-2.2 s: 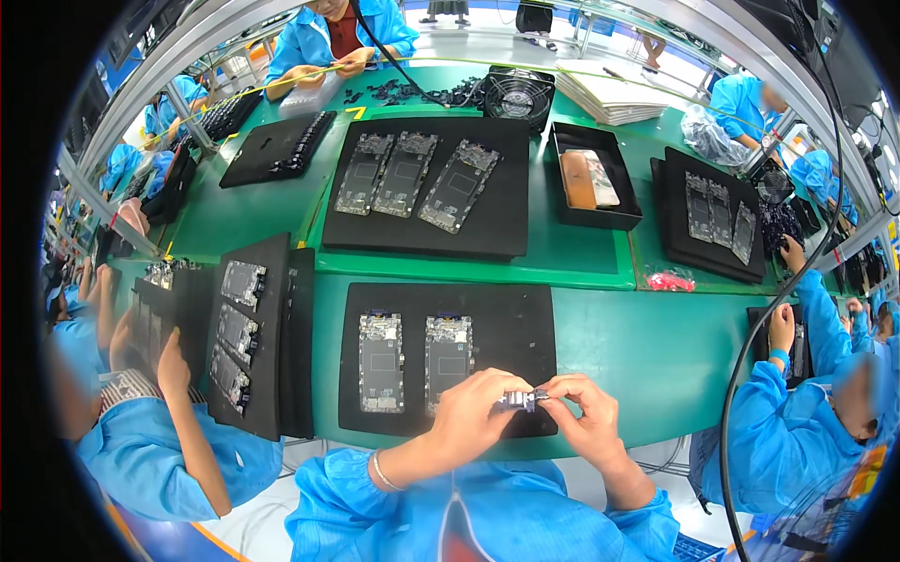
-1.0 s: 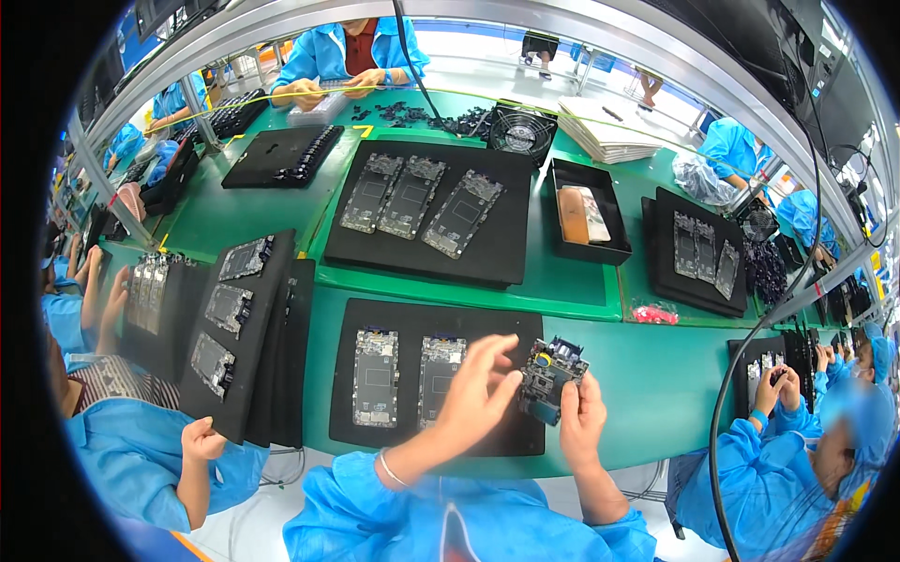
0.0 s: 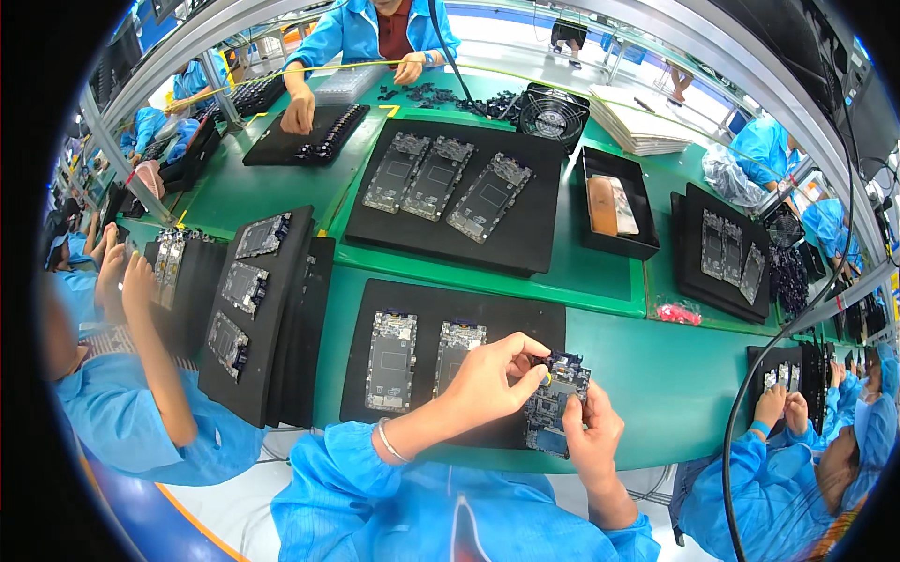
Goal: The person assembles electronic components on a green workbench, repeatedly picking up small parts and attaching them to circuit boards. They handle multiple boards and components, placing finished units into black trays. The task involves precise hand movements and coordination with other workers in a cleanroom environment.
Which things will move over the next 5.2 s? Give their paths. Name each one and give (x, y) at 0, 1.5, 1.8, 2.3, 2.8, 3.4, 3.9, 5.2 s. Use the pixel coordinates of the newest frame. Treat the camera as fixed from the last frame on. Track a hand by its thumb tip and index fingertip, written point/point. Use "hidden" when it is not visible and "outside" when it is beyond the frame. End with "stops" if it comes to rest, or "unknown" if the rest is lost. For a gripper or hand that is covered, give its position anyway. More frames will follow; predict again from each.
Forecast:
phone circuit board: (555, 403) (544, 387) (535, 372) (536, 371) (537, 375) (540, 395) (538, 407) (516, 403)
left hand: (543, 373)/(543, 355) (525, 367)/(521, 356) (509, 377)/(509, 364) (512, 386)/(512, 373) (509, 390)/(509, 377) (506, 386)/(503, 366) (513, 367)/(506, 341) (497, 367)/(498, 350)
right hand: (567, 403)/(576, 376) (564, 383)/(578, 362) (525, 387)/(533, 374) (526, 392)/(525, 376) (529, 405)/(523, 386) (561, 390)/(574, 363) (542, 421)/(548, 405) (540, 374)/(534, 370)

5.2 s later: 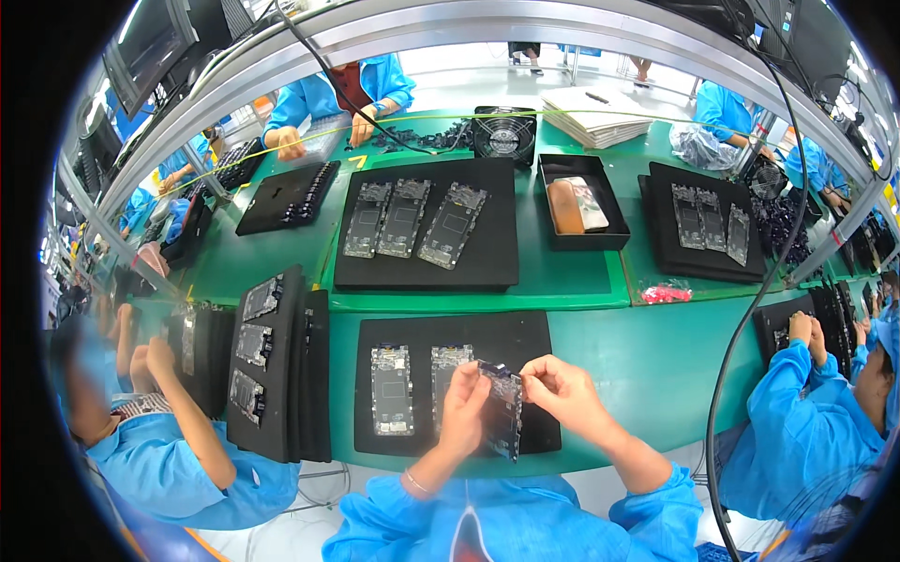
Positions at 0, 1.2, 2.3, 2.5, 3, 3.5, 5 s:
phone circuit board: (502, 410) (501, 389) stops
phone circuit board: (447, 382) (441, 409) (438, 397) stops
phone circuit board: (392, 391) (392, 391) (394, 397) (385, 406) (380, 409) (387, 396) (607, 398)
left hand: (485, 381)/(484, 365) (438, 399)/(432, 361) (400, 384)/(392, 347) (388, 394)/(384, 359) (386, 397)/(380, 362) (392, 381)/(388, 347) (248, 468)/(253, 462)
right hand: (526, 380)/(521, 378) (455, 371)/(454, 371) (458, 370)/(458, 370) (416, 365)/(417, 365) (402, 372)/(401, 369) (482, 342)/(480, 342) (356, 377)/(360, 379)

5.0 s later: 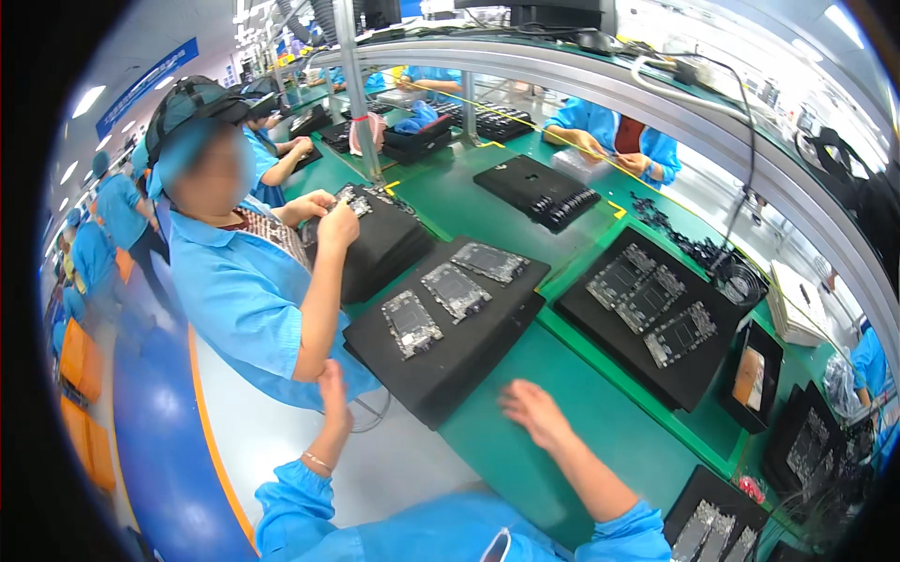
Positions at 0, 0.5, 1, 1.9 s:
stack of black foam trays with boards: (447, 323) (446, 328) (497, 387) (599, 454)
left hand: (334, 363)/(337, 360) (357, 336)/(364, 337) (440, 468)/(450, 467) (550, 398)/(566, 361)
right hand: (515, 384)/(506, 385) (454, 423)/(447, 427) (583, 452)/(575, 454) (523, 487)/(542, 454)

